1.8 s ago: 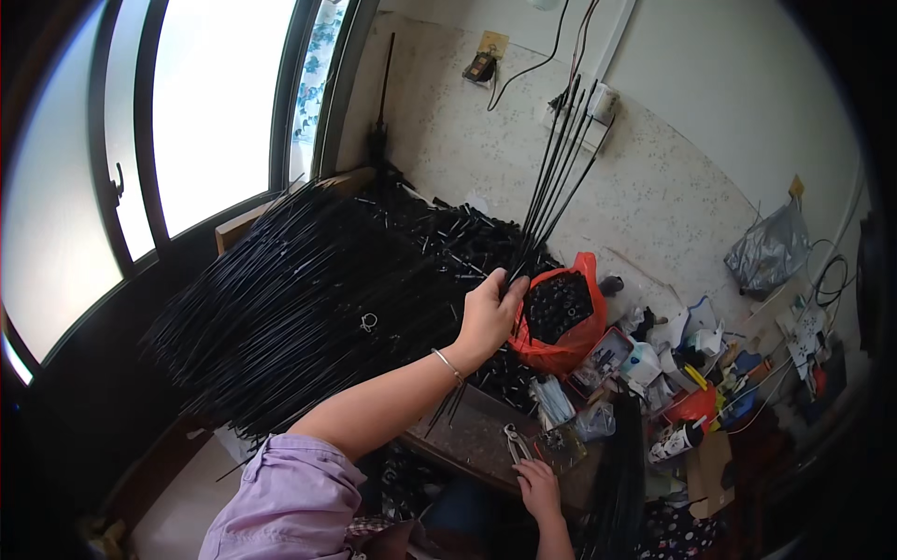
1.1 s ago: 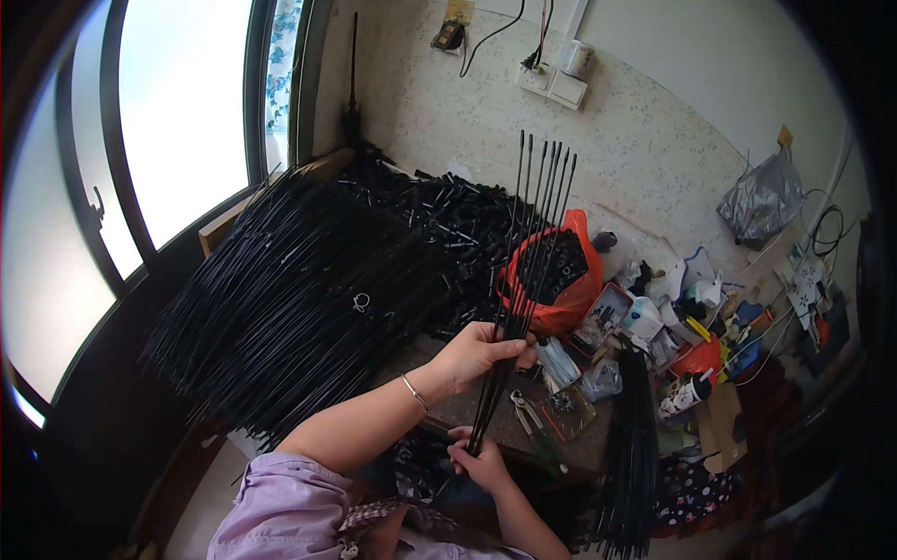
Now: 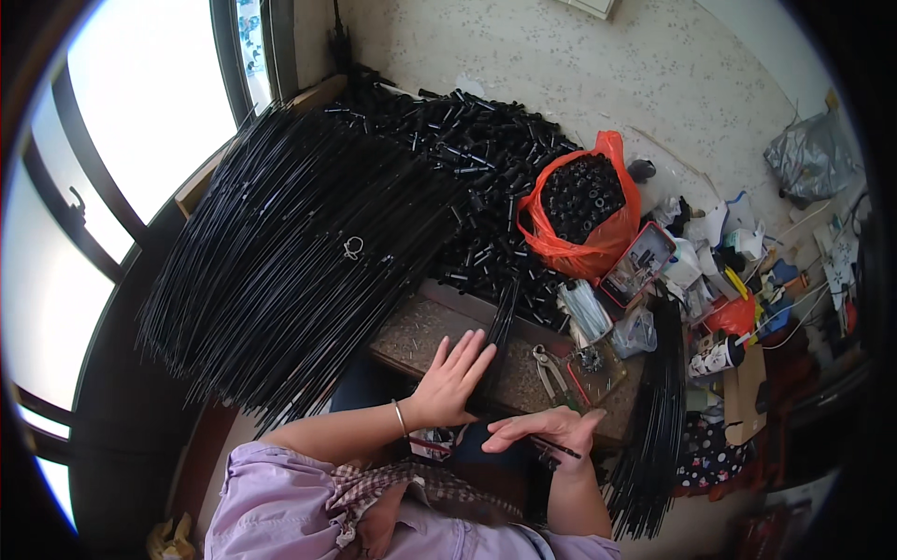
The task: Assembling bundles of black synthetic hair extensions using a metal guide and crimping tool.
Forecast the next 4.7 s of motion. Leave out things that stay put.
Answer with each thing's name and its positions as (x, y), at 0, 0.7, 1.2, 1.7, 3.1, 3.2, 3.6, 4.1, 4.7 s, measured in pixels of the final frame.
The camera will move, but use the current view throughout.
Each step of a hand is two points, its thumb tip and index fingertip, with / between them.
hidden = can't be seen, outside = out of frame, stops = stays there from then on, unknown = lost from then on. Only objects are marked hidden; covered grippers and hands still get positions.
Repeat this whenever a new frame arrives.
bundle of thin black rods: (491, 361) (489, 355) (488, 352) (506, 336) (499, 334) (498, 333) (496, 331) (492, 338) (491, 339)
thin silver binding wire: hidden hidden hidden (586, 302) (543, 389) stops
left hand: (481, 409)/(500, 355) (480, 424)/(497, 415) (477, 420)/(499, 408) (514, 420)/(529, 411) (534, 414)/(546, 392) (534, 417)/(548, 391) (534, 416)/(551, 387) (530, 419)/(540, 396) (528, 417)/(544, 389)
right hand: (609, 396)/(507, 405) (535, 330)/(517, 328) (483, 429)/(480, 402) (574, 311)/(579, 303) (566, 406)/(559, 389) (567, 405)/(560, 389) (565, 404)/(558, 394) (539, 401)/(541, 363) (548, 403)/(554, 366)

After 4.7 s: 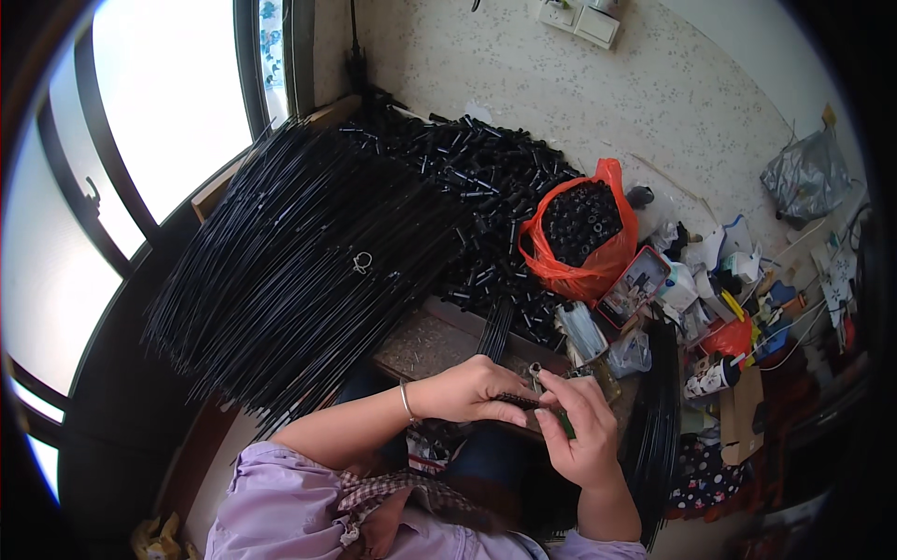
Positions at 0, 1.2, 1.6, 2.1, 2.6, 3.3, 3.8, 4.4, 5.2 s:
thin silver binding wire: hidden (577, 332) (507, 334) (497, 349) (494, 351) (521, 340) (526, 341) (527, 341) (515, 334)
left hand: (523, 424)/(539, 399) (455, 449)/(484, 386) (451, 436)/(482, 387) (446, 439)/(484, 387) (448, 431)/(485, 386) (443, 441)/(483, 386) (452, 427)/(484, 387) stops
right hand: (541, 410)/(548, 373) (581, 338)/(583, 335) (527, 341)/(527, 335) (508, 353)/(506, 345) (505, 357)/(505, 352) (539, 347)/(536, 342) (543, 350)/(539, 344) (546, 350)/(542, 344) (533, 342)/(528, 336)

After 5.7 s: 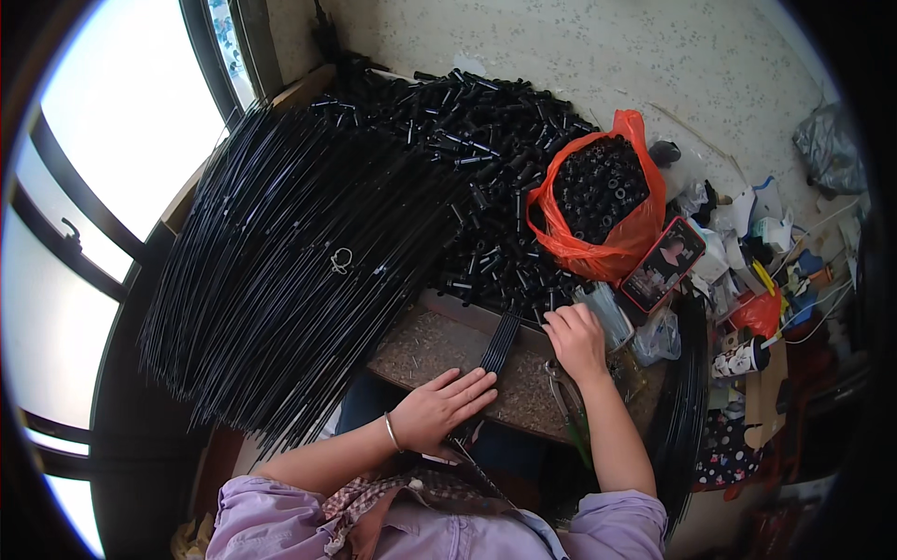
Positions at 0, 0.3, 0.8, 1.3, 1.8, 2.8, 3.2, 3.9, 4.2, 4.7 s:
bundle of thin black rods: (493, 360) (493, 360) (495, 360) (491, 371) (491, 371) (498, 370) (494, 374) (453, 392) (551, 406) (485, 427)
thin silver binding wire: (535, 323) (535, 329) (595, 320) (530, 321) (528, 325) (519, 319) hidden hidden hidden hidden
left hand: (455, 456)/(495, 390) (453, 457)/(496, 391) (454, 457)/(496, 392) (444, 466)/(494, 401) (442, 468)/(494, 401) (470, 469)/(497, 401) (468, 471)/(496, 413) (470, 366)/(475, 386) (502, 436)/(546, 443) (532, 398)/(541, 388)
right hand: (553, 327)/(548, 319) (553, 339)/(548, 330) (601, 318)/(607, 313) (555, 330)/(551, 324) (553, 337)/(547, 330) (536, 330)/(534, 315) (500, 503)/(477, 468) (484, 446)/(441, 424) (679, 372)/(657, 355) (488, 410)/(469, 406)

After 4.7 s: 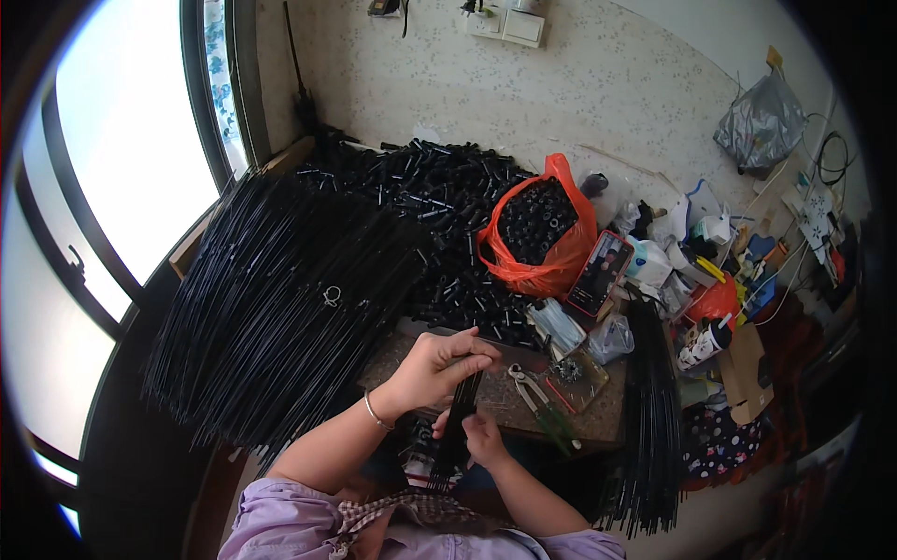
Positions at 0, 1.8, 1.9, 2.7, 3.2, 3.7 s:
bundle of thin black rods: (460, 413) (438, 485) stops
black plastic tubular runner: hidden (407, 362) (414, 394) (425, 421) (422, 408) (419, 420)
thin silver binding wire: hidden (482, 413) (473, 413) (464, 412) (455, 410) (457, 412)
left hand: (489, 369)/(497, 363) (441, 371)/(440, 371) (433, 406)/(439, 397) (449, 424)/(449, 404) (449, 420)/(446, 406) (440, 423)/(445, 408)
right hand: (463, 407)/(447, 408) (464, 419)/(460, 418) (466, 418)/(463, 416) (463, 418)/(467, 414) (462, 416)/(456, 418) (462, 417)/(454, 424)

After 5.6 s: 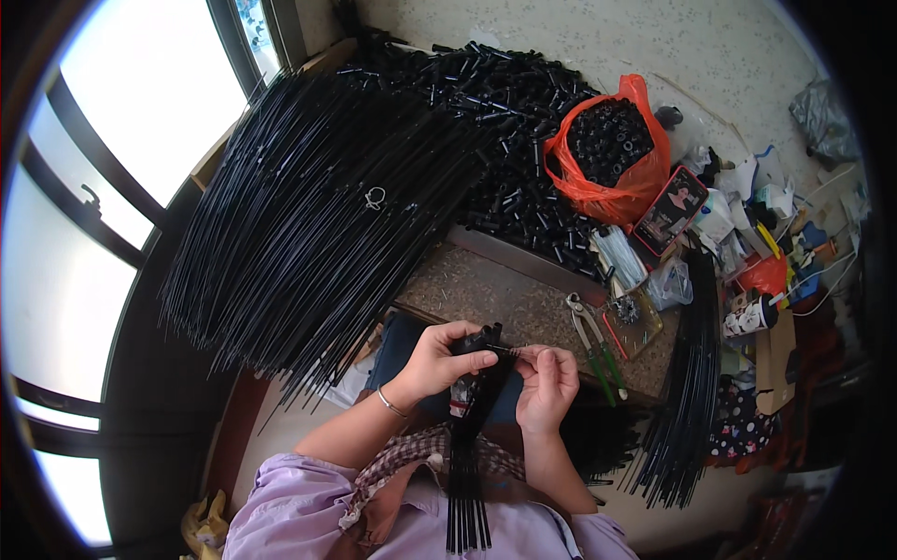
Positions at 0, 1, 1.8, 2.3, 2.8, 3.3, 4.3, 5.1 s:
black plastic tubular runner: (465, 343) (469, 343) (465, 346) (467, 348) (458, 337) (452, 339) (438, 335) (506, 312)
thin silver binding wire: (510, 351) (511, 354) (511, 353) (507, 352) (503, 347) (501, 347) (472, 353) (514, 352)
left hand: (494, 357)/(491, 343) (497, 358)/(491, 348) (496, 360)/(488, 350) (498, 362)/(491, 351) (487, 358)/(487, 341) (482, 355)/(484, 342) (464, 358)/(467, 349) (511, 325)/(521, 308)
right hand: (549, 354)/(541, 351) (560, 354)/(549, 352) (557, 356)/(551, 353) (545, 362)/(541, 355) (518, 354)/(519, 342) (493, 358)/(490, 354) (487, 360)/(467, 357) (502, 366)/(497, 365)

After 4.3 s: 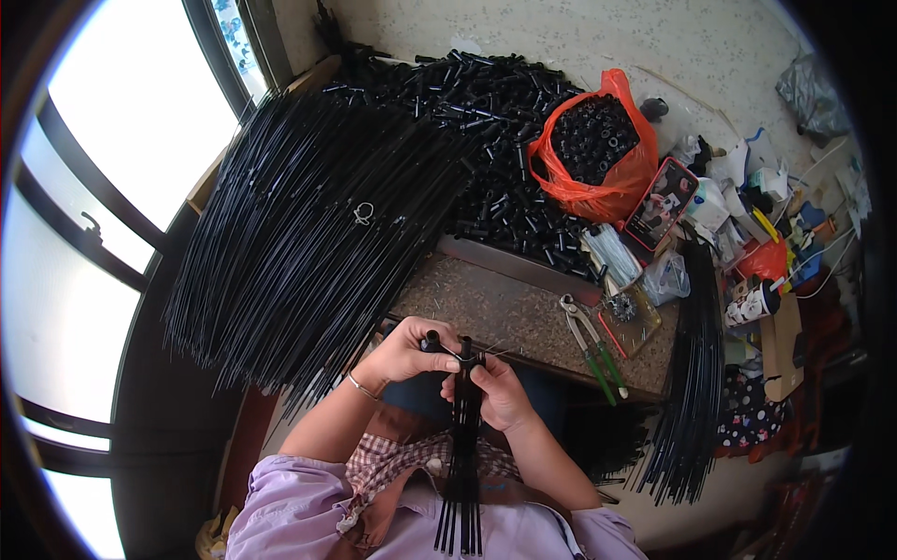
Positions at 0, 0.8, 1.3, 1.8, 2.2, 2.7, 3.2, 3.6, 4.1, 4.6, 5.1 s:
bundle of thin black rods: (464, 437) (472, 441) (467, 441) (469, 438) (461, 441) (461, 442) (456, 441) (468, 461) (475, 475) (482, 371) (483, 374)
black plastic tubular runner: (430, 343) (496, 318) (498, 321) (485, 344) (511, 350) (518, 355) (518, 369) (485, 420) (476, 442) (517, 345) (504, 334)
thin silver binding wire: (465, 360) (508, 356) (497, 355) (490, 362) (484, 367) (488, 369) (499, 385) (508, 397) (518, 392) (528, 387) (513, 367)
left hand: (458, 365)/(460, 356) (500, 330)/(510, 312) (499, 345)/(489, 324) (486, 361)/(485, 342) (493, 393)/(493, 364) (502, 388)/(483, 370) (486, 383)/(493, 374) (464, 428)/(470, 416) (467, 438)/(471, 429) (514, 386)/(514, 350) (496, 399)/(504, 346)
right hand: (481, 365)/(461, 364) (496, 371)/(493, 370) (492, 367)/(489, 367) (486, 379)/(481, 374) (503, 384)/(494, 370) (508, 388)/(497, 367) (509, 395)/(492, 375) (483, 436)/(469, 405) (476, 434)/(463, 422) (503, 378)/(512, 364) (491, 376)/(505, 361)

